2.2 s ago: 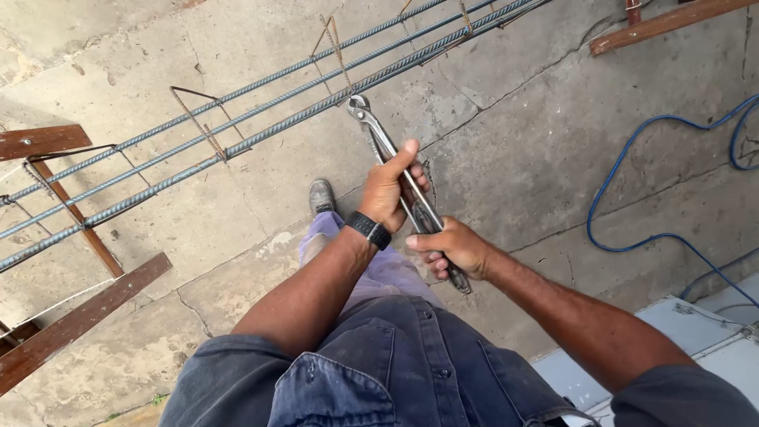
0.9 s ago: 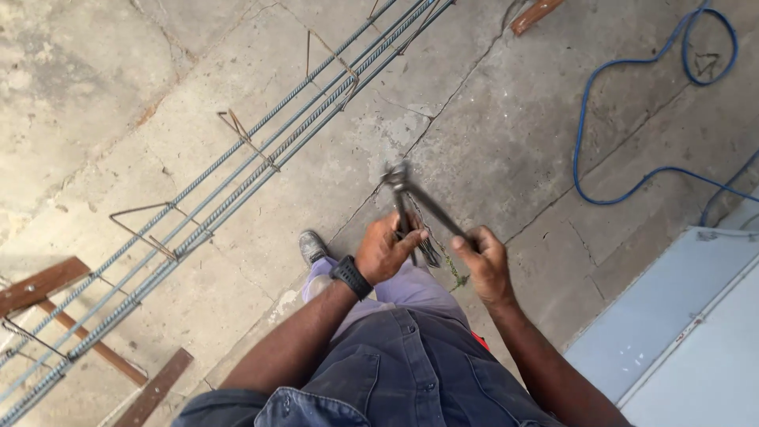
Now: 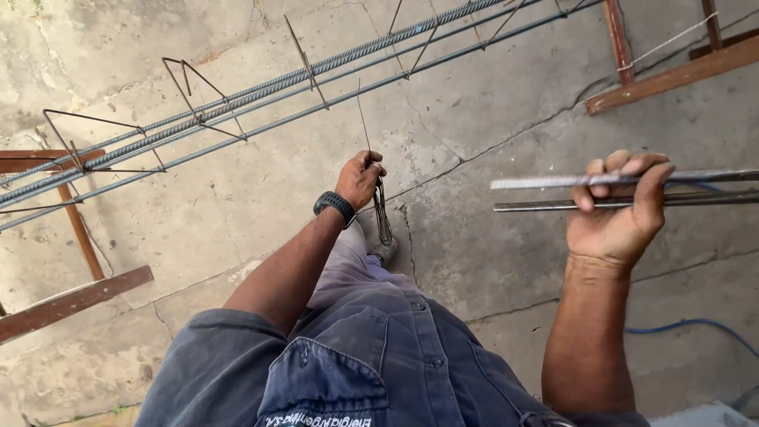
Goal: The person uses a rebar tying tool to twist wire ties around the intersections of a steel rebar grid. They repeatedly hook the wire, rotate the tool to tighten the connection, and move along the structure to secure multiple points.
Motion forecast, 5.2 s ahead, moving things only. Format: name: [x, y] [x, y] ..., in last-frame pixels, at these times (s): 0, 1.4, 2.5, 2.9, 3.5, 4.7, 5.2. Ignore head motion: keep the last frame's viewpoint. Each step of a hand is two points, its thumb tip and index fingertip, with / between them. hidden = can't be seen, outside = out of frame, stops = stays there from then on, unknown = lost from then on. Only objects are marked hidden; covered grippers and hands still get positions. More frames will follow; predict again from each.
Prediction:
long steel tying pincers: [664, 190] [461, 96] [501, 27] outside [430, 24] [454, 5] [459, 3]
left hand: [375, 165]/[381, 161] [423, 41]/[416, 29] [421, 33]/[424, 42] [419, 34]/[422, 43] [421, 42]/[420, 47] [419, 33]/[419, 47] [427, 42]/[416, 49]
right hand: [666, 164]/[630, 176] [445, 98]/[456, 101] [491, 43]/[483, 53] outside [427, 51]/[431, 33] [430, 10]/[431, 9] [441, 14]/[422, 4]

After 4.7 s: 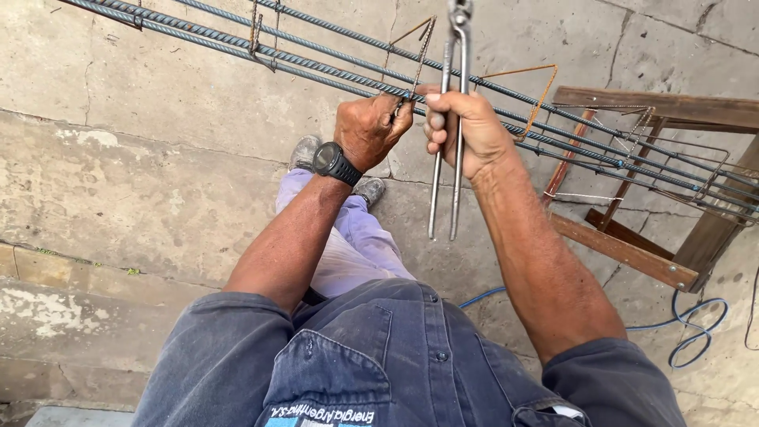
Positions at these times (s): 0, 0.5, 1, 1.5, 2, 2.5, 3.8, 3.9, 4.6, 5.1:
long steel tying pincers: [452, 116] [458, 115] [457, 125] [414, 142] [407, 197] [455, 105] [499, 98] [508, 112] [487, 136] [484, 129]
folded bundle of tie wire: hidden hidden [368, 161] [499, 64] hidden hidden [403, 212] [400, 209] stops
left hand: [406, 100]/[398, 112] [407, 115]/[395, 110] [415, 95]/[414, 144] [581, 35]/[476, 97] [461, 134]/[454, 106] [473, 132]/[495, 115] [424, 185]/[399, 168] [421, 179]/[401, 165] [419, 188]/[397, 169] [416, 187]/[398, 169]
right hand: [427, 100]/[429, 99] [435, 112]/[427, 81] [429, 131]/[427, 88] [413, 156]/[417, 102] [390, 200]/[402, 148] [432, 109]/[425, 89] [469, 95]/[472, 98] [489, 125]/[492, 158] [493, 160]/[497, 134] [488, 150]/[509, 126]

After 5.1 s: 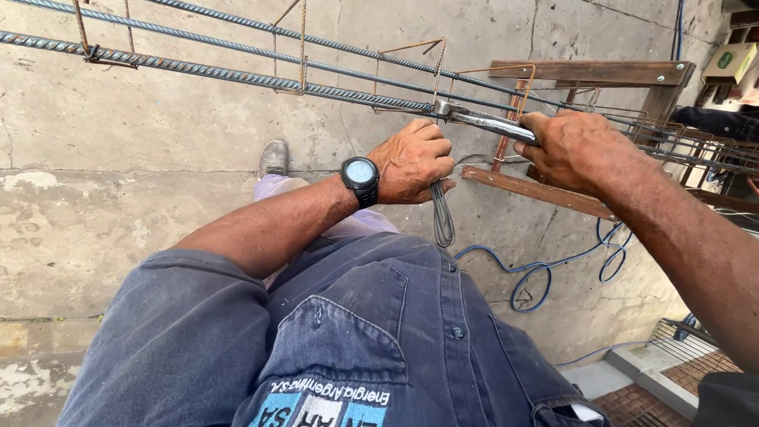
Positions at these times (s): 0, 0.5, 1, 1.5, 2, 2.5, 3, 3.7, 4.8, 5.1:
long steel tying pincers: [504, 128] [525, 141] [513, 178] [544, 128] [577, 116] [551, 140] [553, 158] [469, 265] [543, 225] [559, 226]
folded bundle of tie wire: [440, 208] [452, 204] [524, 195] [551, 136] hidden hidden hidden hidden [523, 209] [537, 233]
left hand: [454, 183]/[436, 170] [468, 178]/[442, 167] [524, 160]/[526, 167] [530, 142]/[543, 114] [547, 150]/[550, 128] [566, 139]/[567, 130] [547, 195]/[565, 170] [527, 221]/[483, 208] [540, 187]/[533, 187] [553, 195]/[544, 203]
right hand: [515, 145]/[520, 122] [561, 182]/[591, 190] [544, 233]/[524, 200] [591, 151]/[599, 136] [616, 133]/[619, 121] [589, 183]/[608, 180] [571, 188]/[585, 197] [486, 302]/[492, 302] [526, 228]/[521, 221] [541, 226]/[536, 221]

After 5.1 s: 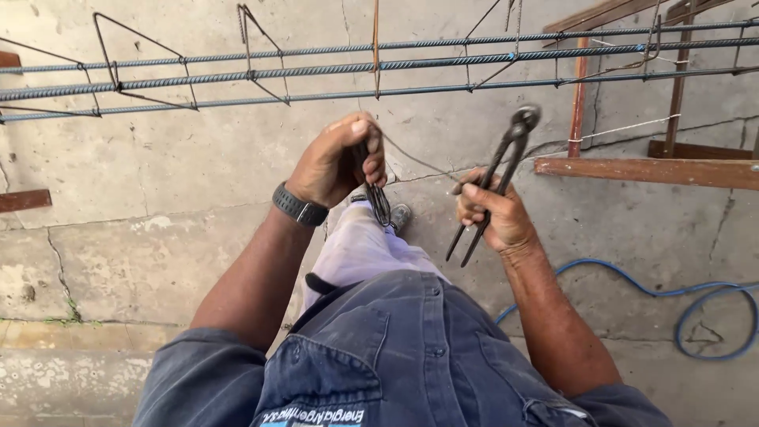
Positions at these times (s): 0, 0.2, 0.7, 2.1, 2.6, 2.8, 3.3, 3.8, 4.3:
long steel tying pincers: [496, 184] [530, 156] [425, 181] [449, 83] [411, 64] [410, 62] [408, 65] [409, 70] [434, 49]
folded bundle of tie wire: [372, 184] [331, 179] hidden [362, 139] hidden hidden hidden hidden hidden
left hand: [362, 125]/[377, 143] [365, 131]/[370, 145] [316, 211]/[295, 226] [350, 97]/[355, 73] [382, 79]/[379, 84] [383, 76]/[385, 71] [385, 81]/[382, 84] [380, 83]/[385, 83] [385, 76]/[377, 93]
right hand: [466, 187]/[458, 182] [494, 163]/[491, 166] [414, 193]/[429, 198] [426, 84]/[432, 93] [384, 51]/[392, 61] [375, 56]/[389, 59] [379, 61]/[389, 66] [379, 62]/[389, 67] [414, 47]/[425, 52]

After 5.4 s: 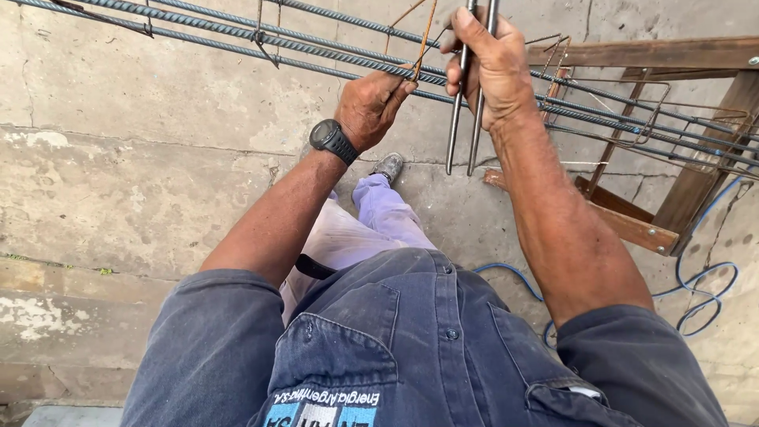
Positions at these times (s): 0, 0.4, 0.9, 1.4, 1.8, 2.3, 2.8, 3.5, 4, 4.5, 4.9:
long steel tying pincers: [474, 59] [451, 95] [413, 92] [453, 94] [461, 97] [449, 95] [432, 90] [432, 107] [437, 121] [477, 162] [411, 211]
folded bundle of tie wire: hidden hidden hidden hidden hidden hidden hidden [347, 194] [356, 197] [366, 201] [367, 204]
left hand: [412, 85]/[398, 96] [409, 84]/[397, 95] [412, 98]/[392, 98] [414, 86]/[396, 94] [414, 92]/[396, 97] [406, 86]/[396, 103] [392, 116]/[388, 82] [414, 104]/[401, 109] [400, 116]/[410, 110] [396, 108]/[415, 105] [395, 110]/[413, 103]
right hand: [459, 13]/[454, 26] [417, 114]/[430, 105] [417, 105]/[430, 105] [427, 94]/[429, 92] [447, 63]/[424, 50] [419, 77]/[420, 71] [404, 84]/[415, 77] [418, 80]/[423, 88] [406, 88]/[415, 94] [440, 214]/[427, 214] [411, 253]/[410, 222]

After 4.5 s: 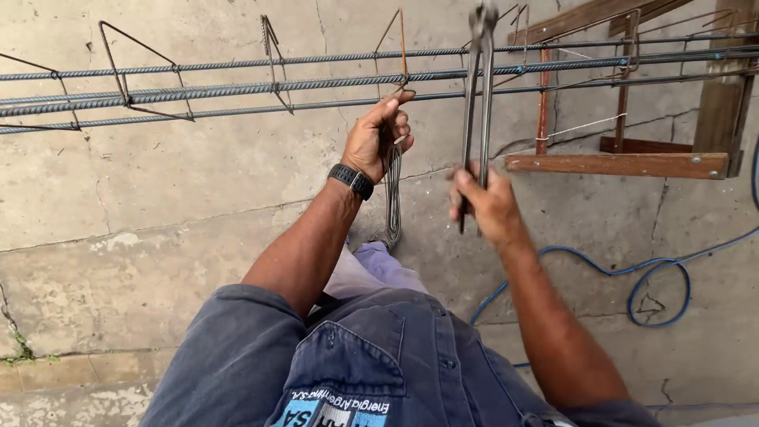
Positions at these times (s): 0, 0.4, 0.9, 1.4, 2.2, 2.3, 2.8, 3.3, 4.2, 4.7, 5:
long steel tying pincers: [477, 119] [435, 186] [431, 176] [419, 170] [429, 155] [425, 147] [420, 156] [414, 162] [408, 161] [409, 172] [433, 175]
folded bundle of tie wire: [394, 190] [396, 193] [392, 190] [393, 191] [416, 171] [422, 170] [426, 183] [418, 190] [414, 188] [413, 206] [442, 202]
left hand: [396, 101]/[411, 95] [396, 104]/[409, 95] [395, 106]/[410, 93] [395, 105]/[408, 100] [405, 110]/[415, 117] [437, 116]/[425, 124] [444, 108]/[431, 136] [449, 142]/[423, 140] [435, 148]/[415, 157] [422, 157]/[416, 161] [464, 169]/[454, 176]
right hand: [459, 174]/[449, 179] [446, 220]/[438, 198] [444, 212]/[434, 187] [430, 203]/[421, 180] [436, 191]/[448, 192] [436, 181]/[443, 181] [417, 218]/[439, 197] [397, 224]/[409, 230] [388, 228]/[399, 236] [390, 240]/[397, 240] [445, 233]/[462, 224]

